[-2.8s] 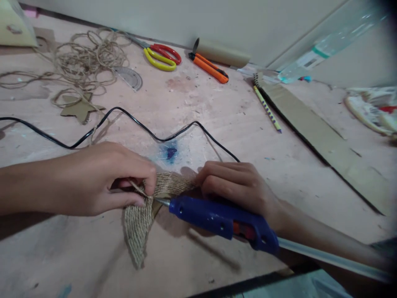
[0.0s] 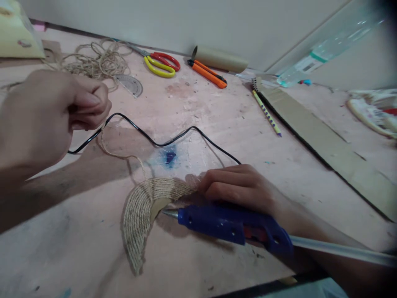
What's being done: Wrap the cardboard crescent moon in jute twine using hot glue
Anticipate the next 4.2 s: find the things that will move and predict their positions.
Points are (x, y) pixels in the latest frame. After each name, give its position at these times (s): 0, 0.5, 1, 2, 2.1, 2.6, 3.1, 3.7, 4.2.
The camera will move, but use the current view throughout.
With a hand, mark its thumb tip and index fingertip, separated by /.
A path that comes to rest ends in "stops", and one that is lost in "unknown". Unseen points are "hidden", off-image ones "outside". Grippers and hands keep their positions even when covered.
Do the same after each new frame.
blue hot glue gun: (233, 227) (235, 226) (233, 219) (221, 223) (218, 222) (219, 222) (221, 222) (224, 221) (227, 222)
jute twine strand: (127, 157) (127, 157) (127, 157) (142, 195) (142, 195) (140, 195) (139, 196) stops
right hand: (208, 216)/(211, 210) (211, 215)/(214, 212) (217, 216)/(213, 208) (192, 212)/(203, 209) (192, 214)/(204, 210) (193, 206)/(212, 211) (191, 214)/(213, 210) stops

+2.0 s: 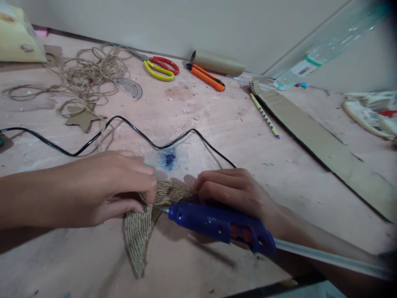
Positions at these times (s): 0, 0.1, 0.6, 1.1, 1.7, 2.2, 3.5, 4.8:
blue hot glue gun: (220, 225) (218, 224) (217, 223) (219, 223) (222, 222) (225, 223) (239, 228) (244, 154)
twine-covered cardboard crescent moon: (144, 216) (144, 216) (144, 216) (145, 216) (144, 216) (144, 215) (144, 216) (153, 222)
jute twine strand: (142, 198) (142, 198) (140, 198) (139, 198) (138, 198) (137, 198) (137, 198) (134, 209)
left hand: (142, 198)/(140, 211) (142, 200)/(141, 211) (148, 201)/(141, 213) (148, 203)/(134, 213) (149, 203)/(134, 213) (149, 201)/(135, 212) (150, 203)/(132, 211) (136, 218)/(128, 218)
right hand: (191, 214)/(203, 211) (192, 216)/(203, 212) (193, 208)/(211, 214) (191, 216)/(212, 212) (190, 215)/(212, 210) (190, 216)/(213, 209) (212, 205)/(222, 210) (232, 150)/(228, 144)

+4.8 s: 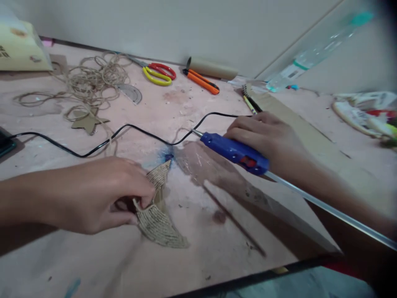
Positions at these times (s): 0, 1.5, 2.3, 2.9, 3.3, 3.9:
blue hot glue gun: (234, 152) (221, 137) stops
jute twine strand: (136, 205) (138, 214) stops
left hand: (139, 212)/(131, 212) (138, 222)/(132, 225) (127, 229)/(124, 221) stops
right hand: (225, 150)/(222, 144) (200, 157)/(190, 152) (204, 152)/(193, 145) (200, 157)/(188, 149) (199, 164)/(186, 153) (192, 171)/(186, 150)

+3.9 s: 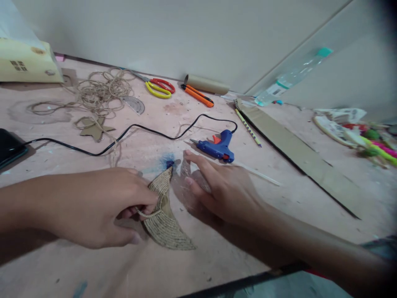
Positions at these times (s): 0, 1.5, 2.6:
right hand: (192, 177)/(186, 157) (193, 153)/(189, 154) (199, 154)/(192, 158)

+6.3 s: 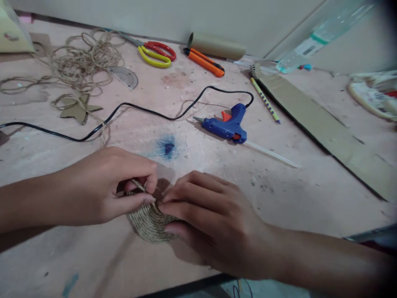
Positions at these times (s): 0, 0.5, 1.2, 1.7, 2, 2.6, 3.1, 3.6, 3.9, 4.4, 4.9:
jute twine strand: (140, 185) (137, 182) (137, 179) (137, 177) (138, 177) (138, 176) (137, 175) stops
left hand: (148, 189)/(143, 200) (145, 186)/(140, 196) (144, 185)/(140, 195) (145, 184)/(141, 193) (145, 183)/(141, 193) (148, 180)/(144, 190) (145, 183)/(141, 192) (148, 181)/(144, 191) (147, 183)/(145, 190) (146, 181)/(145, 189) (144, 180)/(143, 188)
right hand: (163, 226)/(161, 216) (172, 221)/(161, 224) (172, 223)/(158, 221) (172, 222)/(157, 220) (166, 222)/(153, 212) (166, 226)/(151, 209) (172, 215)/(187, 222) (168, 212)/(153, 202) (169, 219)/(152, 206) (168, 213)/(151, 203) (167, 213)/(151, 199)

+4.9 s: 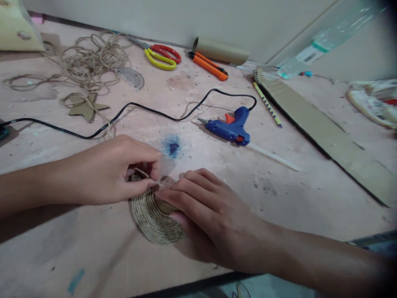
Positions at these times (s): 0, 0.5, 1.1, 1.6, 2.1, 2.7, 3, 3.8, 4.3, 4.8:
right hand: (172, 213)/(157, 199) (174, 212)/(153, 200) (175, 214)/(156, 201) (172, 212)/(155, 199) (175, 211)/(154, 197) (177, 219)/(157, 204) (178, 221)/(158, 209) (178, 233)/(157, 215) (174, 239)/(155, 221) (178, 237)/(155, 222)

